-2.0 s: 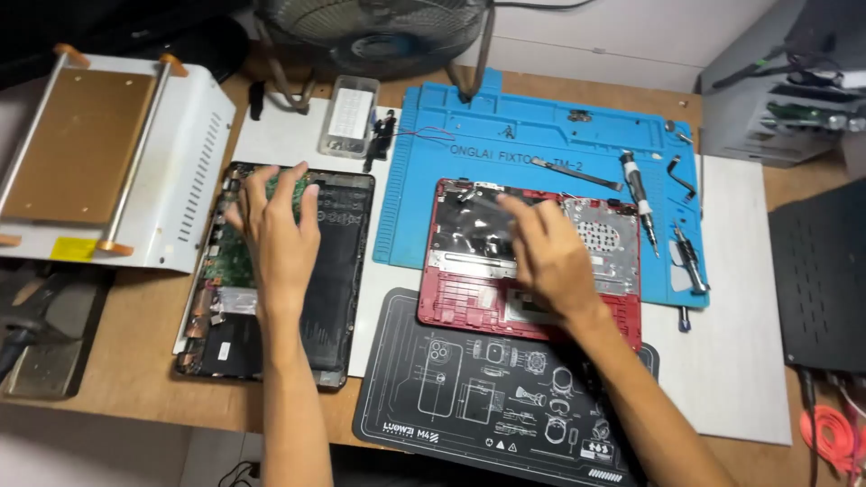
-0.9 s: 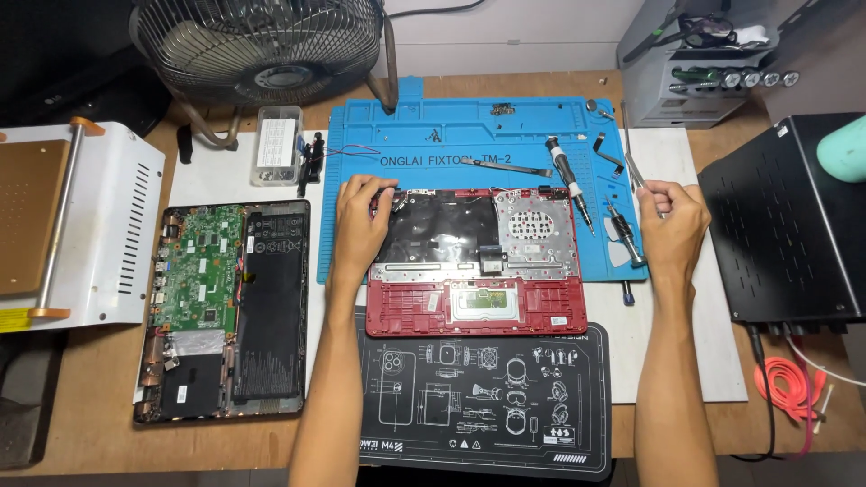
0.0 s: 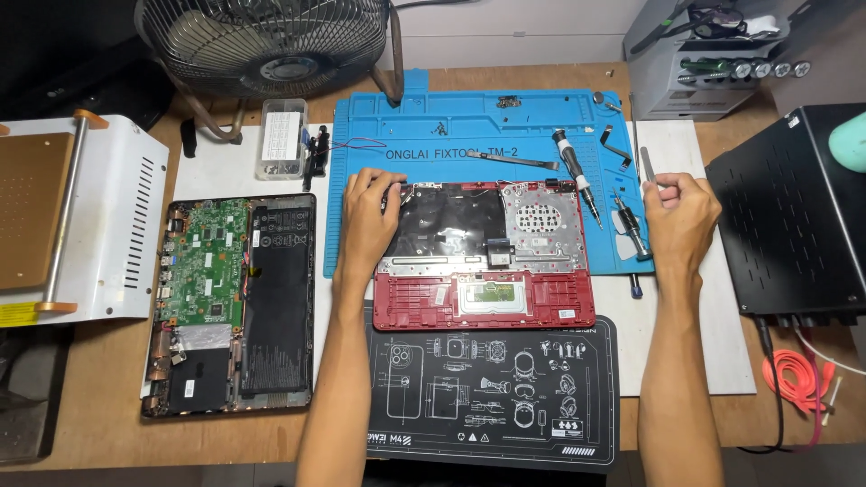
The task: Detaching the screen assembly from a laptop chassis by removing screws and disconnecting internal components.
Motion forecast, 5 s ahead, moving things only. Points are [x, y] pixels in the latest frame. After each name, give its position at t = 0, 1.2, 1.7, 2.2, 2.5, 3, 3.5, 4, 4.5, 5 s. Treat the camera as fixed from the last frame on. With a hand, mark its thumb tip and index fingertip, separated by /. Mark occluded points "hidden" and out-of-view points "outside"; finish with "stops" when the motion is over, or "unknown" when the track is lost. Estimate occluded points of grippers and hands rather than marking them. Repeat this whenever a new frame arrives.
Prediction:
metal tweezers: [651, 177] [590, 189] stops
black precision screwdriver with round silver cap: [632, 229] [626, 215] [639, 208] [599, 194] [594, 193] [606, 183] [612, 191] [637, 188] [623, 198] [611, 180]
left hand: [394, 187]/[406, 178] [392, 181]/[404, 176] [384, 176]/[398, 171] [364, 190]/[390, 170] [364, 187]/[389, 171] [372, 188]/[391, 172] stops
right hand: [650, 185]/[656, 181] [619, 206]/[626, 204] [631, 196]/[636, 190] [584, 191]/[591, 169] [580, 189]/[583, 166] [604, 179]/[598, 167] [600, 180]/[607, 171] [656, 191]/[617, 191] [596, 180]/[615, 212] [605, 193]/[595, 180]

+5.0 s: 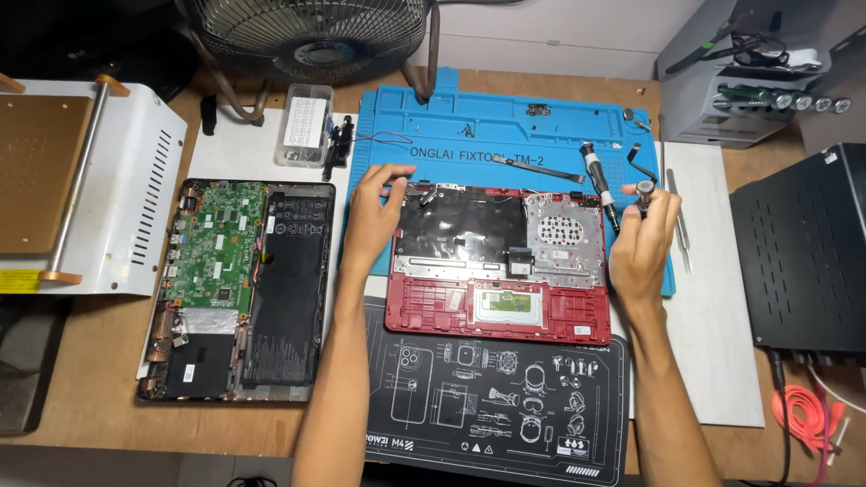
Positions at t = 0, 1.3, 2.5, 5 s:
black precision screwdriver with round silver cap: [644, 198] [434, 149] [419, 171] [415, 168]
left hand: [402, 179]/[418, 169] [399, 182]/[420, 172] [417, 191]/[427, 175] [429, 179]/[428, 162]
right hand: [636, 210]/[627, 196] [421, 161]/[424, 142] [400, 184]/[419, 166] unknown

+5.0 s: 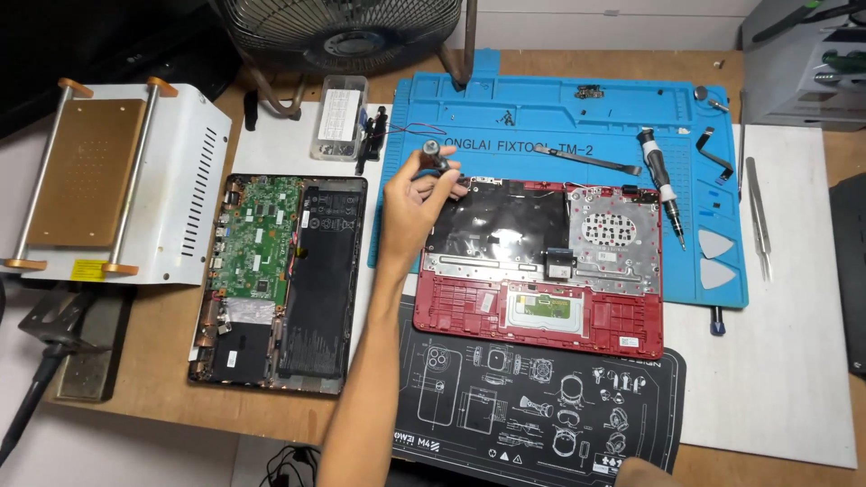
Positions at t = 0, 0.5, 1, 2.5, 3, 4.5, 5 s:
black precision screwdriver with round silver cap: [438, 161] [446, 156] [437, 150] [453, 159] [451, 153] [449, 143] [454, 136]
left hand: [454, 173]/[453, 154] [456, 175]/[452, 155] [449, 170]/[450, 155] [454, 182]/[451, 168] [451, 179]/[448, 168] [450, 179]/[444, 168] [435, 169]/[439, 160]

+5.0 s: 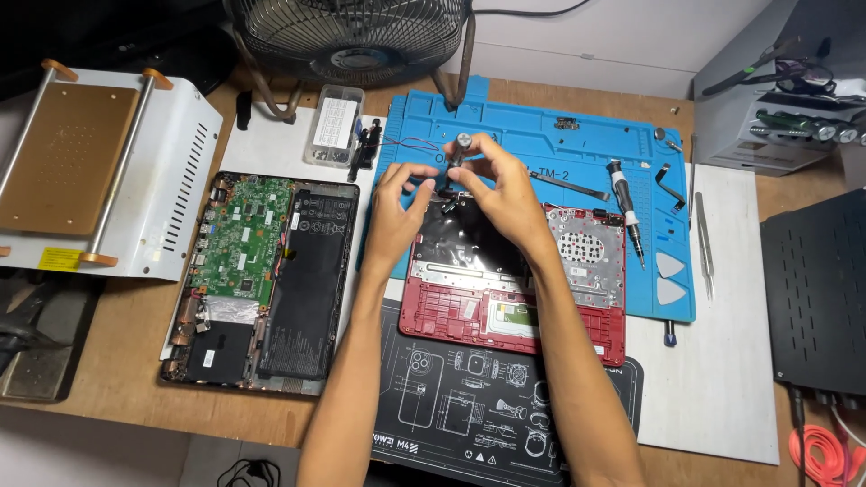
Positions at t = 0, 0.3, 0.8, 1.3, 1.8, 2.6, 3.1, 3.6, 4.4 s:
black precision screwdriver with round silver cap: [457, 154] [468, 149] [518, 141] [540, 153] [576, 131] [584, 142] [582, 143] [580, 137] [590, 132]
left hand: [433, 183]/[438, 175] [439, 190]/[444, 183] [444, 194]/[443, 189] [445, 196]/[443, 191] [454, 193]/[451, 190] [471, 135]/[479, 134] [467, 151]/[484, 139] [459, 155]/[484, 142] [413, 177]/[439, 169]
right hand: [448, 170]/[446, 150] [463, 161]/[463, 136] [504, 154]/[509, 134] [531, 153]/[529, 148] [589, 119]/[565, 153] [548, 147]/[572, 160] [547, 150]/[570, 161] [607, 119]/[573, 164] [568, 129]/[569, 130]

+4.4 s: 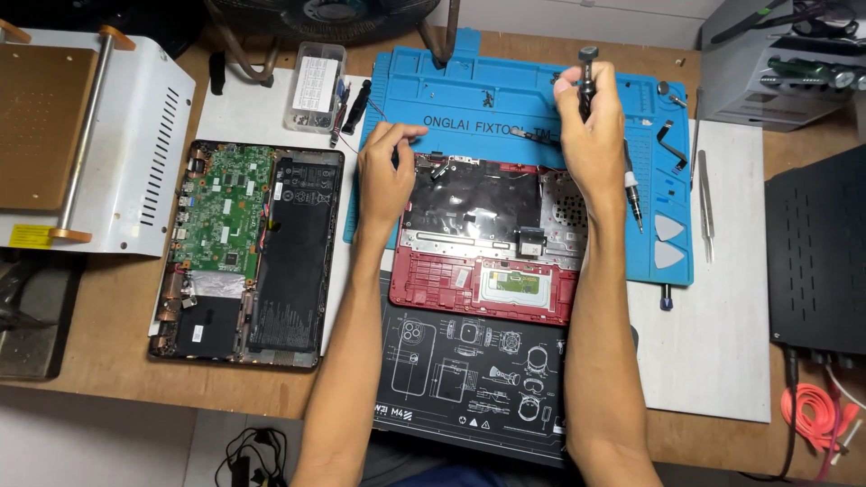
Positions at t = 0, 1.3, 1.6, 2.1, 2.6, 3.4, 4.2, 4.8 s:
black precision screwdriver with round silver cap: [587, 87] [699, 212] [701, 203] [684, 217] [671, 206] [650, 214] stops
left hand: [400, 142]/[427, 133] [413, 144]/[436, 142] [414, 144]/[438, 143] [414, 145]/[437, 143] [414, 147]/[437, 144] [418, 151]/[438, 148] [430, 311]/[422, 277] [438, 324]/[433, 291]
right hand: [564, 84]/[565, 85] [693, 214]/[700, 203] [697, 217]/[711, 192] [666, 221]/[678, 212] [665, 215]/[683, 209] [670, 218]/[661, 212] [627, 318]/[629, 301] [583, 345]/[628, 310]

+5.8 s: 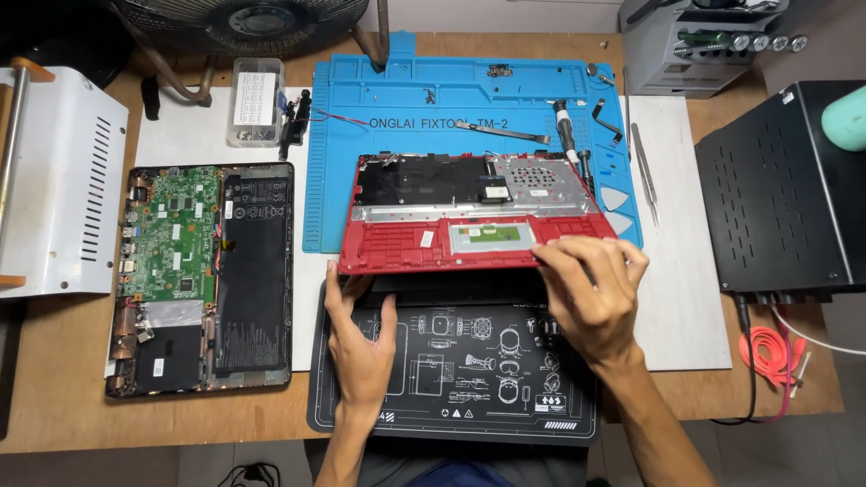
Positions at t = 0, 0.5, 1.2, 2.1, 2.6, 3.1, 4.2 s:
red laptop palmrest and screen assembly: [476, 210] [469, 175] [468, 226] [467, 226] [446, 203] [473, 291] [449, 170]
left hand: [391, 299]/[329, 264] [385, 301]/[333, 269] [355, 301]/[337, 268] [352, 283]/[347, 254] [355, 249]/[351, 234] [386, 180]/[408, 182] [394, 263]/[362, 213]
right hand: [539, 254]/[538, 249] [552, 192]/[550, 186] [516, 297]/[520, 273] [522, 302]/[547, 266] [617, 263]/[616, 238] [569, 295]/[551, 266] [470, 215]/[477, 202]

